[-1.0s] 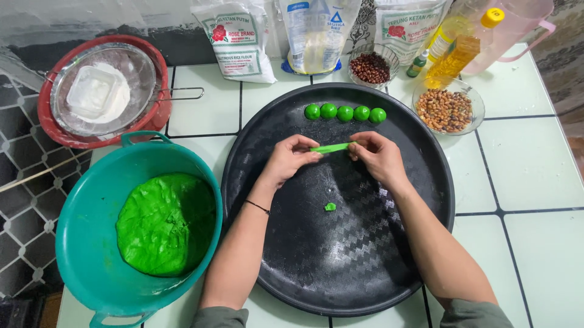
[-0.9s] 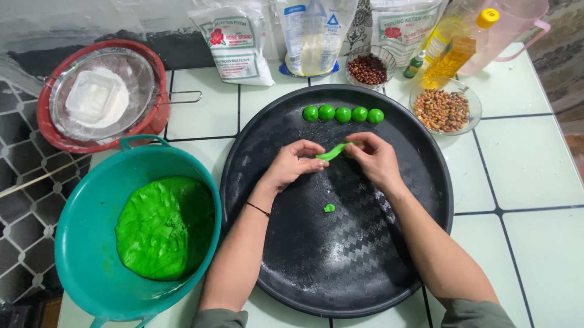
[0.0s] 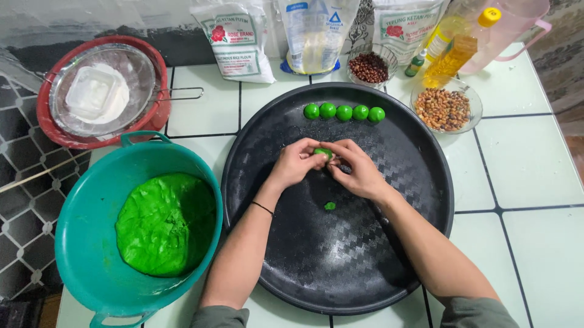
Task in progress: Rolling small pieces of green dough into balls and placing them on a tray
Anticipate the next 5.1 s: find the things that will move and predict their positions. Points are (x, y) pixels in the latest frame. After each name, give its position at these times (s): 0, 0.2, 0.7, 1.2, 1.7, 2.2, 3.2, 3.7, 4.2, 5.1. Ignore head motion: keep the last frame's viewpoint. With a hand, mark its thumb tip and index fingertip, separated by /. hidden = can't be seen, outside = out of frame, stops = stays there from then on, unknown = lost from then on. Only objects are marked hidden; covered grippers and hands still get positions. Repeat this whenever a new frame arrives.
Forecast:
small piece of green dough: (323, 153) (328, 151) (334, 141) (327, 152) (328, 154) (333, 139) (327, 153) (328, 145) (329, 155) (330, 152)
left hand: (326, 158)/(323, 146) (326, 154)/(326, 149) (317, 151)/(318, 139) (329, 155)/(325, 148) (328, 156)/(326, 153) (315, 148)/(317, 136) (326, 155)/(326, 147) (313, 146)/(314, 136) (325, 150)/(324, 144) (334, 160)/(332, 142)
right hand: (329, 166)/(323, 143) (328, 159)/(326, 144) (354, 140)/(356, 125) (327, 161)/(328, 143) (325, 165)/(323, 144) (353, 141)/(354, 129) (326, 161)/(325, 144) (344, 152)/(342, 144) (327, 165)/(326, 143) (334, 156)/(332, 144)

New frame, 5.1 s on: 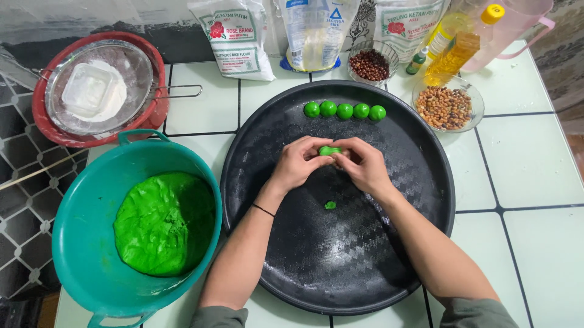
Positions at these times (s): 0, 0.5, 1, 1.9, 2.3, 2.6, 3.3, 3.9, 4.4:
left hand: (333, 159)/(332, 142) (321, 158)/(324, 139) (329, 156)/(328, 148) (317, 157)/(320, 148) (323, 155)/(321, 145) (321, 146)/(326, 150) (327, 154)/(325, 146) (327, 156)/(326, 145) (313, 146)/(316, 137)
right hand: (333, 156)/(332, 144) (346, 146)/(349, 130) (329, 160)/(327, 146) (352, 142)/(351, 131) (324, 165)/(320, 143) (329, 160)/(328, 143) (330, 160)/(330, 134) (324, 166)/(323, 143) (352, 142)/(350, 133)

